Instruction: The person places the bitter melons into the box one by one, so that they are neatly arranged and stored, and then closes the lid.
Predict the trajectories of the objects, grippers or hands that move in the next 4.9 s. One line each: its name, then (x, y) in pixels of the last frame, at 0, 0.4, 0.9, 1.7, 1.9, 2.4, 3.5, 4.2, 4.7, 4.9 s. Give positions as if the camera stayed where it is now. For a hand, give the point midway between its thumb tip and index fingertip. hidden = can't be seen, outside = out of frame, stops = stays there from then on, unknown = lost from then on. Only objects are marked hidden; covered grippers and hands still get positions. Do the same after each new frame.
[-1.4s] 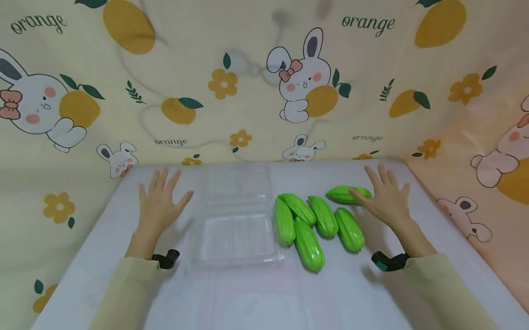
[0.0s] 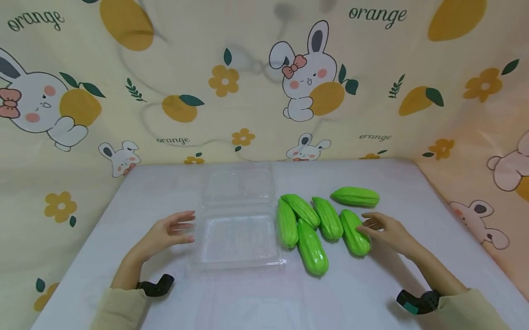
green bitter melon: (355, 233) (355, 233) (354, 233) (354, 223) (351, 221) (341, 218) (313, 222) (295, 223) (281, 224) (275, 226)
right hand: (363, 222) (361, 227) (363, 228) (364, 219) (361, 217) (351, 216) (326, 219) (306, 220) (293, 219) (286, 221)

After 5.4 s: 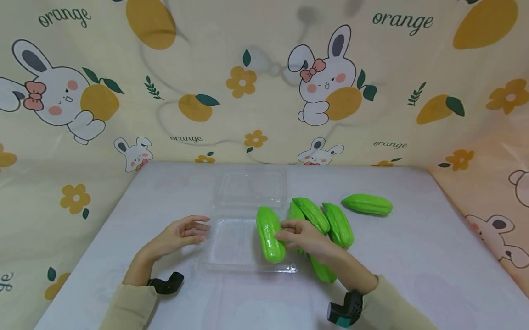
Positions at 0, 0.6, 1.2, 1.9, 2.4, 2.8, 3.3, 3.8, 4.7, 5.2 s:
green bitter melon: (270, 235) (256, 237) (244, 236) (232, 233) (224, 233) (222, 237) (219, 240) stops
right hand: (281, 229) (267, 234) (255, 234) (243, 232) (232, 232) (230, 238) (230, 240) (232, 241) (245, 238) (258, 240)

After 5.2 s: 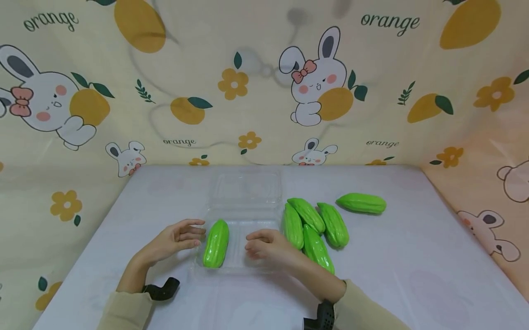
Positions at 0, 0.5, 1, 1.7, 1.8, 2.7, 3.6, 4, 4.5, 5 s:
right hand: (253, 242) (266, 243) (284, 235) (308, 224) (310, 223) (335, 213) (352, 210) (351, 216) (346, 219) (342, 221)

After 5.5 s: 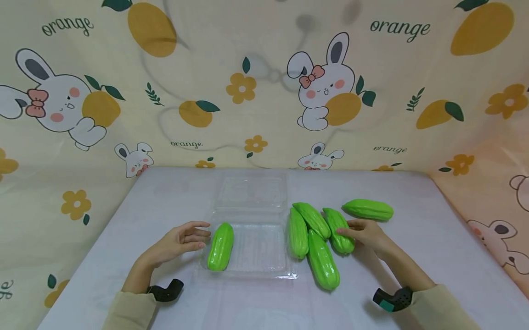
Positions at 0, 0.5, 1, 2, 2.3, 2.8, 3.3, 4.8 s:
green bitter melon with a pointed tip: (339, 231) (341, 229) (342, 226) (336, 225) (332, 225) (323, 227) (315, 230) (291, 232)
right hand: (347, 227) (350, 225) (351, 223) (346, 222) (343, 222) (333, 224) (324, 225) (302, 229)

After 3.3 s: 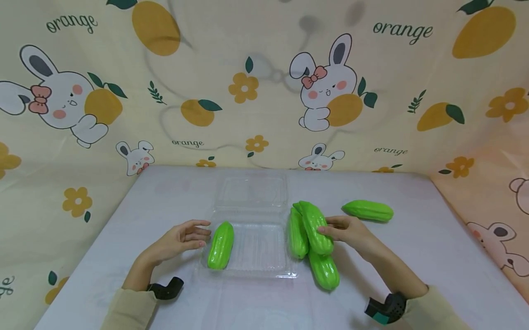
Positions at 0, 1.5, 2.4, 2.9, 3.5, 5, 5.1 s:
green bitter melon with a pointed tip: (317, 229) (293, 232) (276, 234) (267, 236) (256, 237) (244, 243) (245, 243)
right hand: (325, 225) (302, 229) (287, 231) (277, 233) (265, 234) (253, 241) (253, 241)

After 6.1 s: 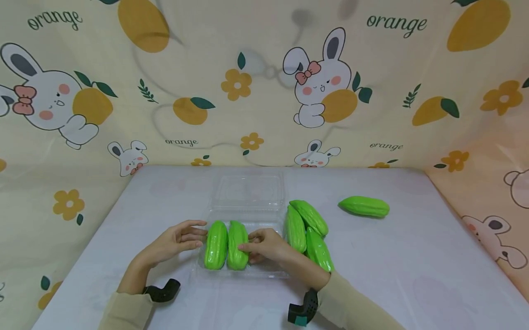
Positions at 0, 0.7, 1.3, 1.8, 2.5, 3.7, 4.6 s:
right hand: (248, 243) (251, 243) (256, 243) (259, 246) (271, 247) (300, 236) (319, 225)

